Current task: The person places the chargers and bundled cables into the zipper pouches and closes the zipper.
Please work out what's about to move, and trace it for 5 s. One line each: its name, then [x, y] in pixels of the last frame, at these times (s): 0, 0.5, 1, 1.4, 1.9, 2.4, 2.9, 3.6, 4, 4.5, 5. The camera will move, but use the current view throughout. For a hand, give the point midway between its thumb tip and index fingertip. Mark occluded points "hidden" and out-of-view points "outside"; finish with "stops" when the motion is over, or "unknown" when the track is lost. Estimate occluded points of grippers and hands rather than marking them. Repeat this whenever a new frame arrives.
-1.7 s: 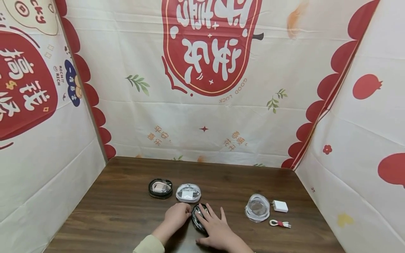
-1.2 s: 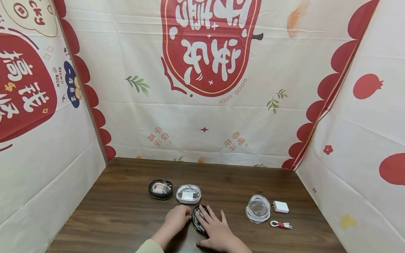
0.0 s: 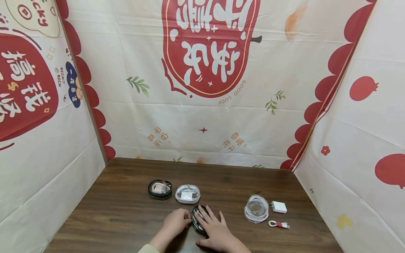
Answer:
black-trimmed clear zipper pouch: [201, 219] [202, 218] [202, 218] [206, 217] [207, 216] [210, 215] [212, 212] [215, 202] [217, 198] stops
left hand: [196, 222] [195, 218] [202, 226] [205, 224] [207, 221] [206, 215] [206, 211] [211, 204] [213, 201] stops
right hand: [201, 227] [209, 214] [211, 212] [217, 211] [221, 216] [225, 210] [225, 213] [229, 204] [229, 200] stops

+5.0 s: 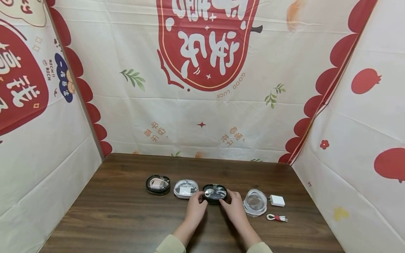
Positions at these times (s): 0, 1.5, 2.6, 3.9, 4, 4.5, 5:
white-trimmed clear zipper pouch: [255, 202] [248, 205] [228, 213] [205, 213] [205, 214] [202, 213] [201, 212]
left hand: [212, 197] [241, 213] [226, 216] [205, 210] [204, 208] [200, 200] [200, 199]
right hand: [230, 195] [257, 198] [241, 209] [222, 207] [222, 207] [219, 210] [217, 212]

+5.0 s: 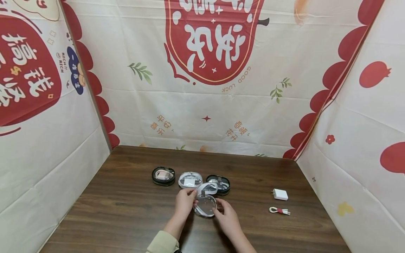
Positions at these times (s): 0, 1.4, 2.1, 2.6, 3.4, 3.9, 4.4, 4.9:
bundled white cable with red tie: [280, 210] hidden [279, 209] [275, 206] [242, 200] [222, 196] [211, 195] [209, 197]
right hand: [220, 204] [271, 201] [287, 210] [280, 208] [248, 202] [230, 198] [219, 197] [218, 198]

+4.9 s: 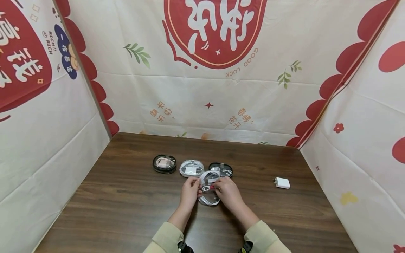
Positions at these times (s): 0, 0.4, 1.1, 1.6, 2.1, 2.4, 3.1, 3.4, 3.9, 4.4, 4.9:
white wall charger: [282, 183] [282, 183] [282, 183] [281, 183] [281, 183] [281, 185] [263, 186] [253, 188] [232, 195] [218, 197] [216, 199]
right hand: [220, 188] [217, 189] [245, 184] [282, 179] [288, 183] [287, 185] [270, 186] [258, 188] [237, 196] [224, 198] [221, 200]

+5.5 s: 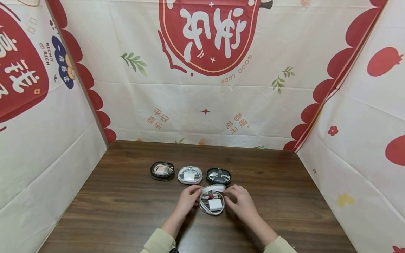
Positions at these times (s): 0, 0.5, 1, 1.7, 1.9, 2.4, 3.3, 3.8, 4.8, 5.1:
left hand: [209, 189] [207, 189] [211, 193] [208, 196] [208, 194] [204, 198] [204, 208] [203, 199] stops
right hand: [230, 195] [222, 194] [214, 203] [213, 207] [213, 208] [212, 209] [211, 209] [213, 206] [209, 208] unknown

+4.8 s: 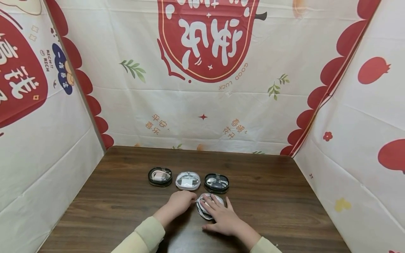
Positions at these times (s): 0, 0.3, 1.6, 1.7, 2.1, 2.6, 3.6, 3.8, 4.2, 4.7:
left hand: [199, 203] [200, 204] [200, 203] [200, 203] [200, 206] [202, 207] [201, 202] [200, 201] [197, 202] [201, 213]

